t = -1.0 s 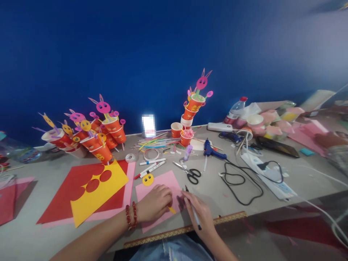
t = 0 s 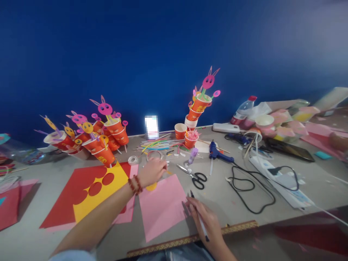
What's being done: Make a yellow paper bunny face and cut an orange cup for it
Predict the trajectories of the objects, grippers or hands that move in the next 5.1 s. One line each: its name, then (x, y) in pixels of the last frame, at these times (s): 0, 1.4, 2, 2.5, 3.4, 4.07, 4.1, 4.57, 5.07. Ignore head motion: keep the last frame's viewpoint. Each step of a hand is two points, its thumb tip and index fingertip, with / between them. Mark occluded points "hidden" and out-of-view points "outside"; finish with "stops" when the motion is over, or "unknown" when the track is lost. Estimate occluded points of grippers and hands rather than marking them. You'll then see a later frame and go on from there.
black ballpoint pen: (200, 217) (202, 170) (202, 176) stops
pink paper sheet with cut notches: (163, 206) (163, 206) (160, 204) (159, 192) (163, 210) (163, 196) (164, 196) (165, 208) (159, 189)
black-handled scissors: (195, 177) (195, 177) (198, 188) (201, 196) (189, 197) (195, 183) (195, 183) (192, 182) (192, 182)
yellow paper bunny face: (152, 186) (152, 186) (152, 186) (152, 186) (152, 186) (148, 186) (148, 186) (145, 185) (139, 176)
white marker with red cap: (148, 175) (148, 175) (148, 175) (148, 175) (148, 175) (148, 175) (148, 175) (148, 175) (147, 168)
left hand: (165, 170)/(166, 173) (157, 233)/(162, 213) (160, 236)/(161, 212) (147, 206)/(152, 205) (155, 231)/(163, 236) (155, 223)/(166, 216) (156, 224)/(166, 217) (164, 241)/(169, 225) (158, 221)/(164, 205)
right hand: (191, 207)/(186, 201) (205, 181)/(199, 176) (209, 195)/(206, 193) (203, 206)/(202, 205) (187, 199)/(191, 198) (202, 188)/(202, 188) (202, 188)/(201, 188) (156, 188)/(149, 185) (162, 167)/(159, 167)

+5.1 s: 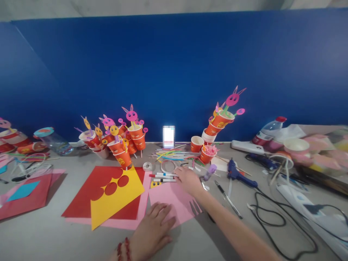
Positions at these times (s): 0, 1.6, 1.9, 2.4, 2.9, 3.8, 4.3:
white marker with blue band: (167, 174) hidden (210, 211) (203, 215) (202, 217) stops
left hand: (169, 237)/(176, 220) (180, 234)/(172, 257) (173, 225)/(179, 222) (173, 226)/(183, 220) stops

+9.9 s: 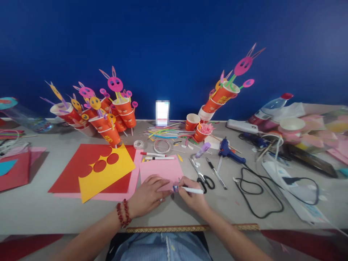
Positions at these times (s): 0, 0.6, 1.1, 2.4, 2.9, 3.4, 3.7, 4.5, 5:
white marker with blue band: (190, 189) (190, 190) (191, 191) (194, 189) (196, 186) (194, 186) stops
left hand: (162, 197)/(173, 193) (162, 197)/(173, 193) (163, 197)/(173, 193) (163, 197)/(173, 193) (168, 189)/(174, 186) (168, 185)/(176, 185) stops

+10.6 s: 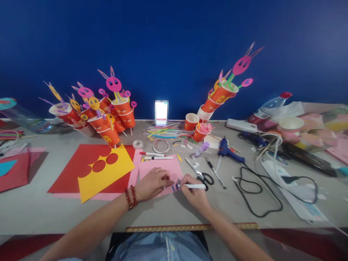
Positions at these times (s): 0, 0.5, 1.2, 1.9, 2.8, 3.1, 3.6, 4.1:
white marker with blue band: (192, 186) (192, 186) (192, 186) (192, 187) (203, 197) (193, 199) (183, 205) (177, 206)
left hand: (166, 185)/(175, 184) (167, 185)/(175, 185) (167, 185)/(175, 184) (167, 184)/(175, 184) (168, 185)/(170, 189) (166, 192)/(170, 197) (165, 196)/(170, 192) (155, 188)/(168, 185)
right hand: (182, 185)/(183, 189) (182, 185)/(184, 190) (182, 186)/(185, 191) (182, 186)/(185, 192) (188, 191)/(188, 194) (182, 196)/(179, 199) (173, 203)/(175, 204) (168, 203)/(173, 207)

